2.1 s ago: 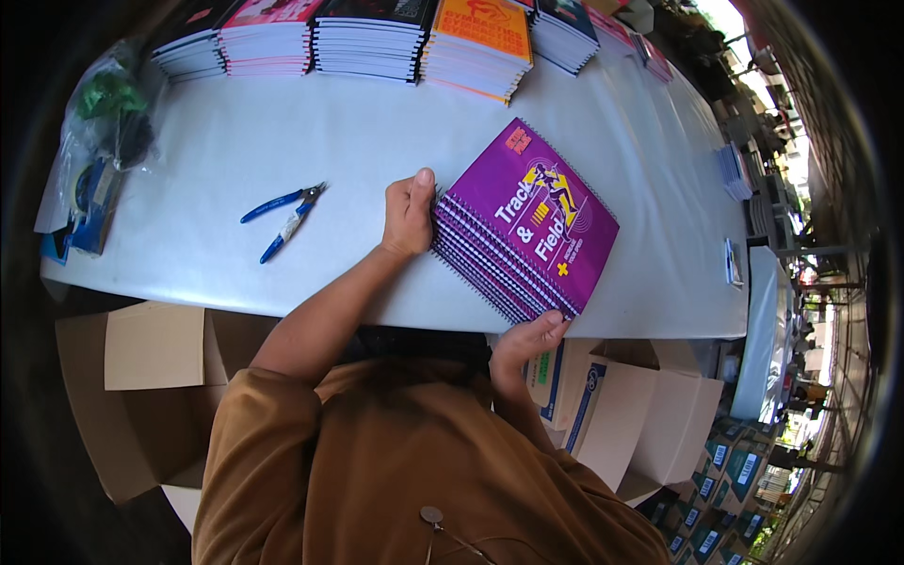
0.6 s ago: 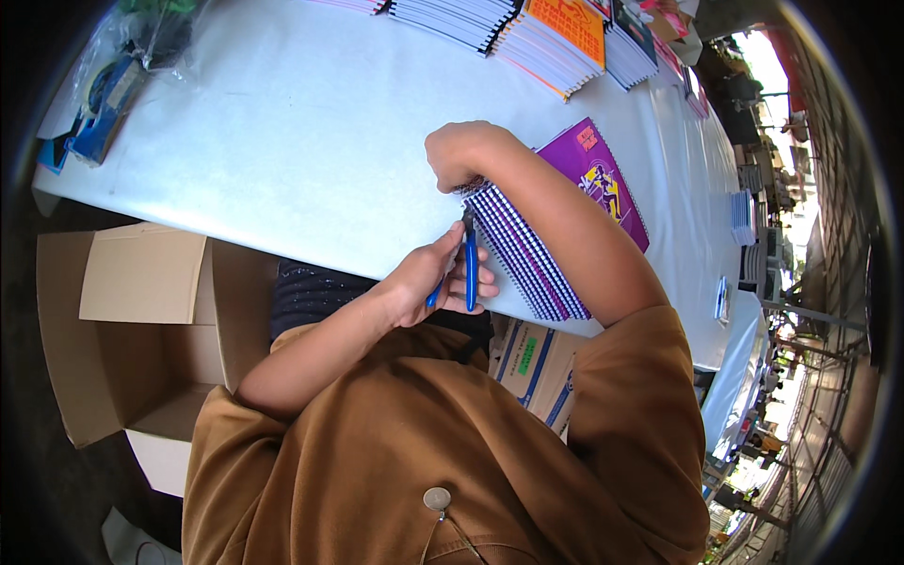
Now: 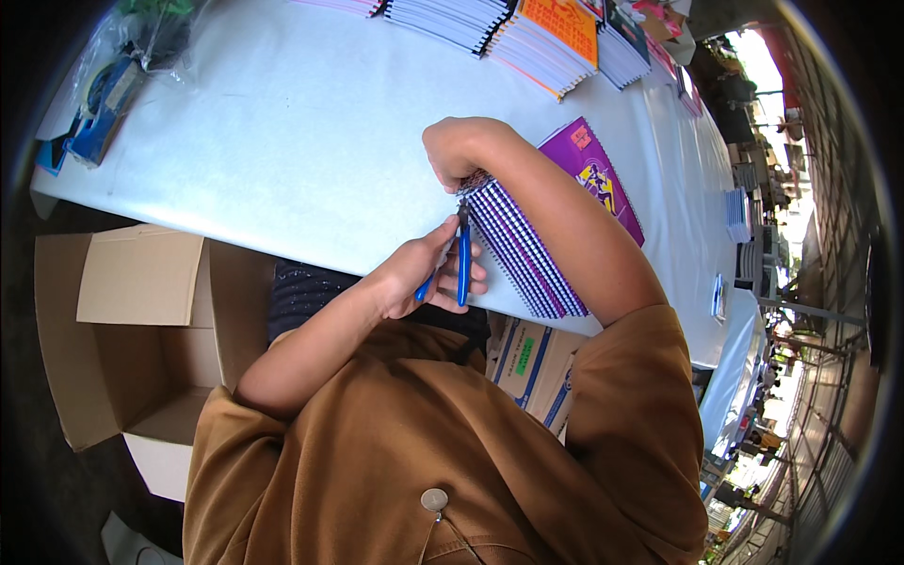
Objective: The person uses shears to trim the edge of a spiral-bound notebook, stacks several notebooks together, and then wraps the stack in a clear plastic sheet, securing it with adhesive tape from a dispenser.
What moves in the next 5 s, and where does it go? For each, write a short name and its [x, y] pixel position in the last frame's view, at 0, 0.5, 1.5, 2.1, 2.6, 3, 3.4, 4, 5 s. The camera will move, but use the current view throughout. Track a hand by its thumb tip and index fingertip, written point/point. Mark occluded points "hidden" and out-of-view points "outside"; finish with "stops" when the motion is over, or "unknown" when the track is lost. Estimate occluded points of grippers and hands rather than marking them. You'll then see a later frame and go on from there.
stack of purple Track & Field spiral notebooks: [551, 230] [551, 230] [551, 227] [556, 227] [565, 225] [566, 225] [566, 220] [568, 218] [574, 218]
blue-handled cutters: [453, 254] [455, 253] [461, 262] [472, 252] [468, 261] [460, 261] [471, 258] [482, 265] [479, 255]
bunch of black spiral coil trimmings: hidden hidden hidden hidden hidden [472, 189] [473, 189] [471, 182] [468, 168]
left hand: [449, 215]/[479, 255] [451, 212]/[481, 253] [459, 219]/[486, 264] [460, 205]/[495, 248] [460, 218]/[488, 261] [457, 224]/[484, 266] [460, 216]/[492, 258] [475, 224]/[502, 264] [465, 207]/[501, 254]
right hand: [458, 183]/[454, 179] [458, 182]/[453, 177] [463, 179]/[462, 174] [461, 176]/[475, 169] [450, 179]/[457, 173] [453, 182]/[449, 171] [456, 175]/[449, 165] [455, 167]/[450, 157] [450, 151]/[450, 143]

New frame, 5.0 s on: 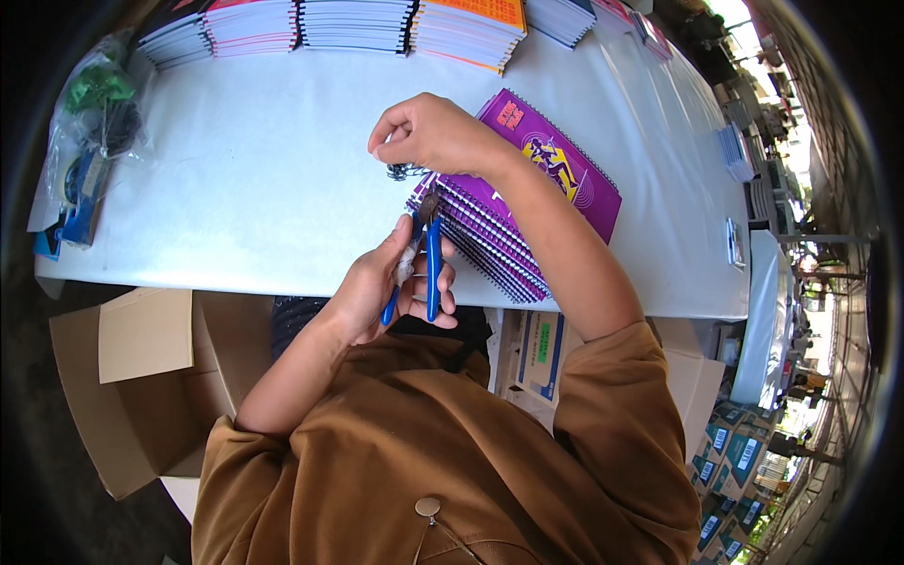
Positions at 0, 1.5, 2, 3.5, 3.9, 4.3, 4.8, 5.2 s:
stack of purple Track & Field spiral notebooks: [520, 194] [508, 196] [498, 201] [498, 201] [507, 199] [516, 196] stops
blue-handled cutters: [418, 257] [402, 261] [403, 264] [396, 269] [397, 261] [406, 265] [403, 228] [390, 249]
bunch of black spiral coil trimmings: [404, 171] [410, 162] [413, 161] [490, 107] hidden hidden hidden [463, 194]
left hand: [397, 212]/[452, 250] [384, 220]/[438, 256] [393, 231]/[441, 258] [387, 227]/[436, 266] [387, 219]/[431, 259] [396, 228]/[435, 262] [408, 229]/[393, 245] [384, 215]/[408, 255]
right hand: [379, 159]/[381, 151] [377, 149]/[376, 146] [379, 147]/[380, 144] [441, 68]/[424, 81] [447, 224]/[446, 175] [447, 209]/[450, 165] [447, 207]/[442, 165] [444, 205]/[433, 174]

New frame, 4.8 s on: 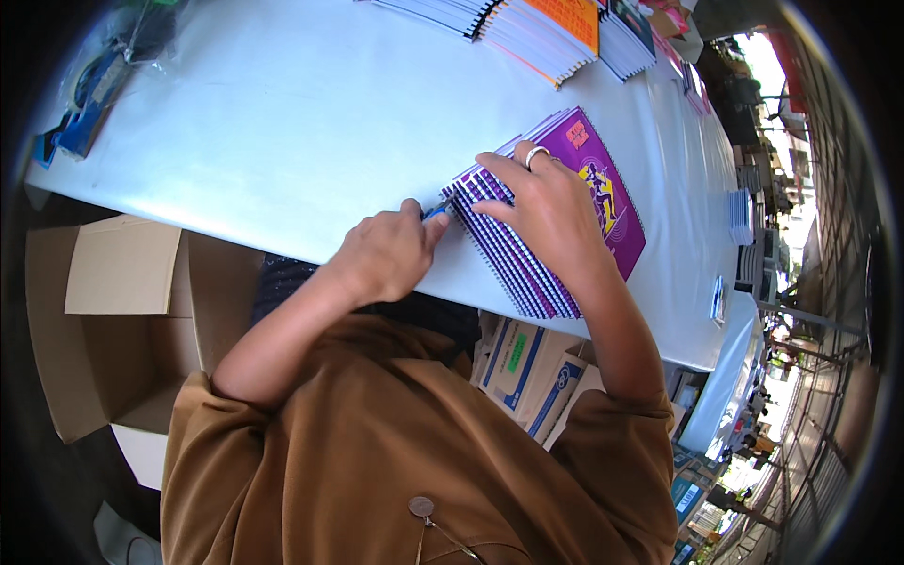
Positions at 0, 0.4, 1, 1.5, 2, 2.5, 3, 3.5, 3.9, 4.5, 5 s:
stack of purple Track & Field spiral notebooks: [554, 212] [556, 211] [573, 209] stops
blue-handled cutters: [431, 215] [416, 233] [414, 235] [410, 231] [302, 94] [272, 88] [264, 95] [271, 93] [258, 99] [272, 88] [271, 150]
bunch of black spiral coil trimmings: hidden [513, 199] [601, 214] [667, 293] [612, 292] [609, 289] [600, 292] [593, 288] [578, 297] [634, 289] [174, 101]
left hand: [439, 217]/[414, 229] [419, 196]/[431, 244] [422, 202]/[422, 237] [422, 199]/[421, 234] [296, 123]/[293, 80] [276, 112]/[254, 77] [266, 115]/[247, 81] [280, 116]/[257, 84] [260, 117]/[242, 86] [279, 112]/[259, 84] [298, 161]/[276, 125]
right hand: [489, 206]/[497, 163] [491, 205]/[489, 170] [569, 206]/[562, 172] [686, 269]/[688, 256] [613, 281]/[629, 270] [617, 274]/[615, 275] [603, 267]/[592, 296] [596, 266]/[583, 289] [576, 276]/[572, 297] [649, 277]/[645, 280] [168, 79]/[165, 81]

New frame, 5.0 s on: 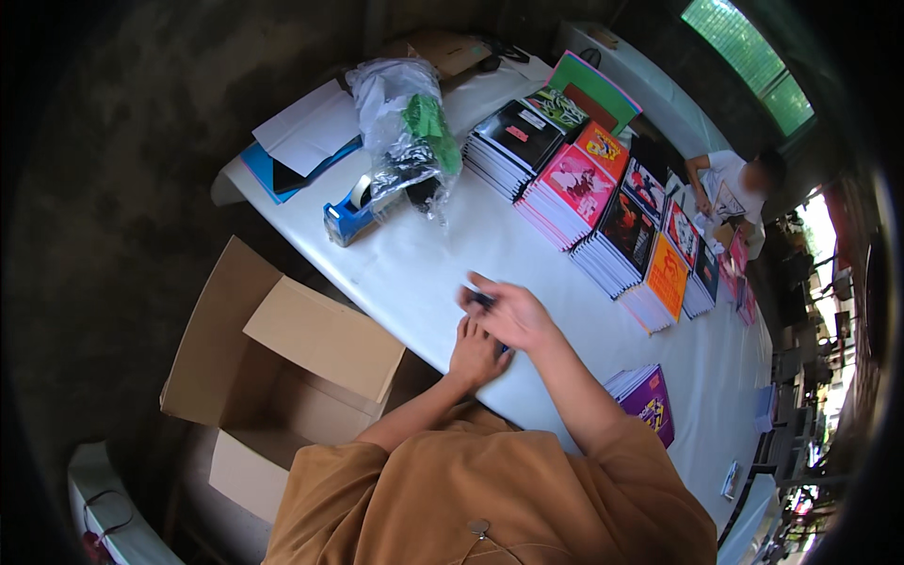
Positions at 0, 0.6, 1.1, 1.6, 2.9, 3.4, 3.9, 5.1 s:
stack of purple Track & Field spiral notebooks: [644, 403] [644, 403] [644, 403] [625, 414] [688, 319] stops
blue-handled cutters: [500, 343] [508, 334] [503, 302] [503, 302] [503, 302] [496, 303] [522, 321] [524, 313]
bunch of black spiral coil trimmings: [482, 299] [432, 196] hidden hidden hidden hidden hidden hidden
left hand: [508, 353]/[499, 323] [514, 353]/[509, 325] [518, 353]/[520, 326] [598, 405]/[596, 395] [674, 357]/[683, 329] [496, 326]/[480, 300] [429, 270]/[408, 253] [372, 367]/[356, 337]
right hand: [485, 285]/[472, 275] [425, 211]/[442, 172] [668, 396]/[672, 380] [663, 415]/[641, 410] [687, 344]/[676, 333] [656, 388]/[669, 380] [606, 403]/[624, 392] [497, 348]/[519, 320]

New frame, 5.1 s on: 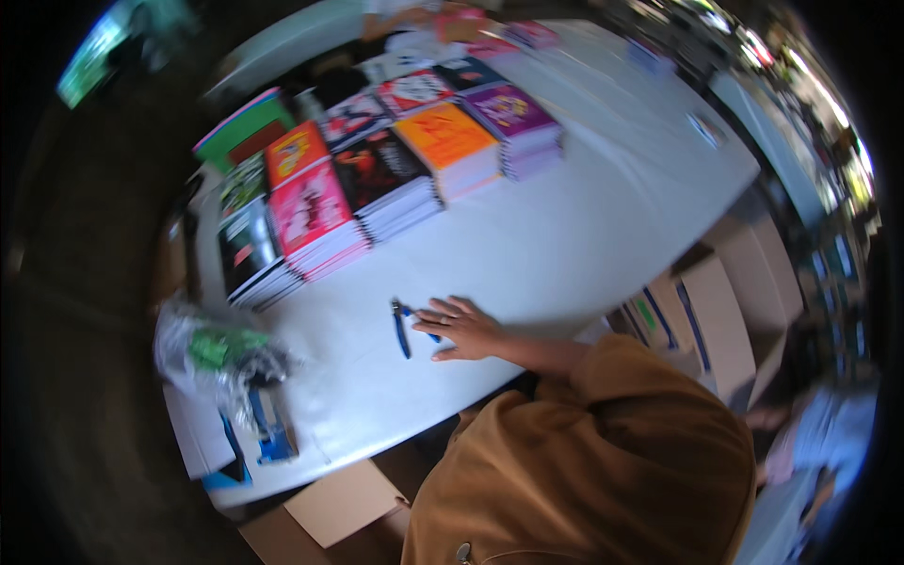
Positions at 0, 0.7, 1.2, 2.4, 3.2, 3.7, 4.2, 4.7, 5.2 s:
blue-handled cutters: [408, 323] [519, 265] [567, 218] [425, 264] [425, 264] [425, 264] [425, 264] [425, 264] [510, 245]
clear plastic sheets: hidden hidden hidden hidden [175, 385] [138, 374] [104, 414] [103, 402] [277, 283]
left hand: [416, 459]/[383, 463] [423, 456]/[397, 460] [491, 433]/[471, 435] [239, 487]/[232, 492] [186, 405]/[188, 411] [151, 385]/[149, 384] [88, 422]/[89, 420] [121, 524]/[109, 509] [313, 359]/[297, 349]
right hand: [435, 357]/[418, 324] [533, 269]/[527, 261] [579, 234]/[572, 219] [354, 331]/[333, 310] [320, 357]/[310, 330] [318, 355]/[313, 330] [332, 363]/[313, 334] [345, 329]/[329, 303] [514, 271]/[514, 258]

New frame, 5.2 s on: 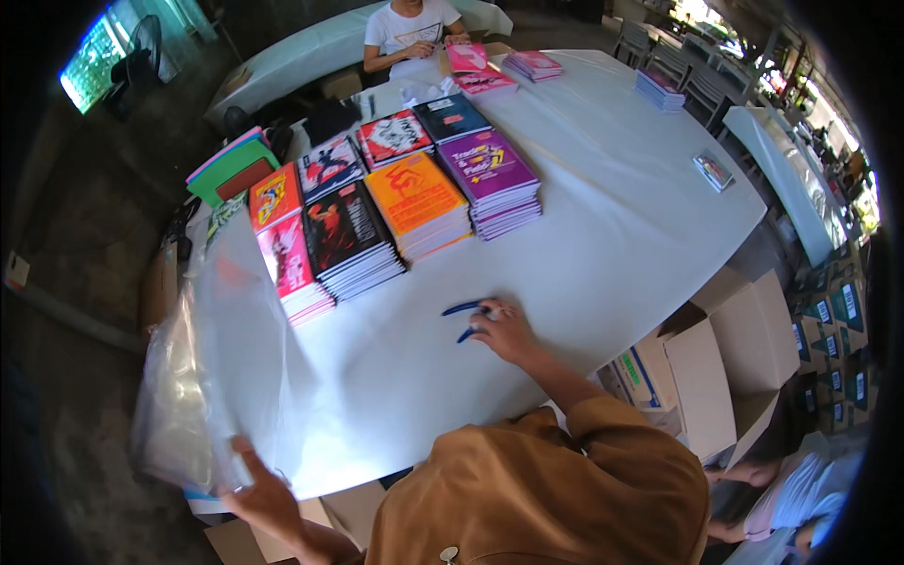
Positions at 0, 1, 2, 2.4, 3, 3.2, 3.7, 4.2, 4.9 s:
blue-handled cutters: [468, 316] [305, 449] [317, 418] [317, 418] [274, 425] stops
clear plastic sheets: [219, 374] [416, 385] [428, 368] [439, 361] [464, 341] [464, 334] [411, 371] [426, 372] [430, 372]
left hand: [247, 441]/[236, 429] [316, 450]/[289, 435] [321, 369]/[281, 367] [381, 384]/[362, 368] [297, 407]/[275, 412] [380, 366]/[368, 356] [311, 406]/[314, 410] [328, 408]/[331, 416] [429, 397]/[393, 380]
right hand: [475, 337]/[476, 324] [481, 363]/[464, 348] [482, 348]/[515, 324] [478, 378]/[483, 372] [510, 289]/[496, 290] [465, 346]/[427, 350] [472, 382]/[453, 350] [462, 314]/[463, 280] [452, 392]/[440, 354]

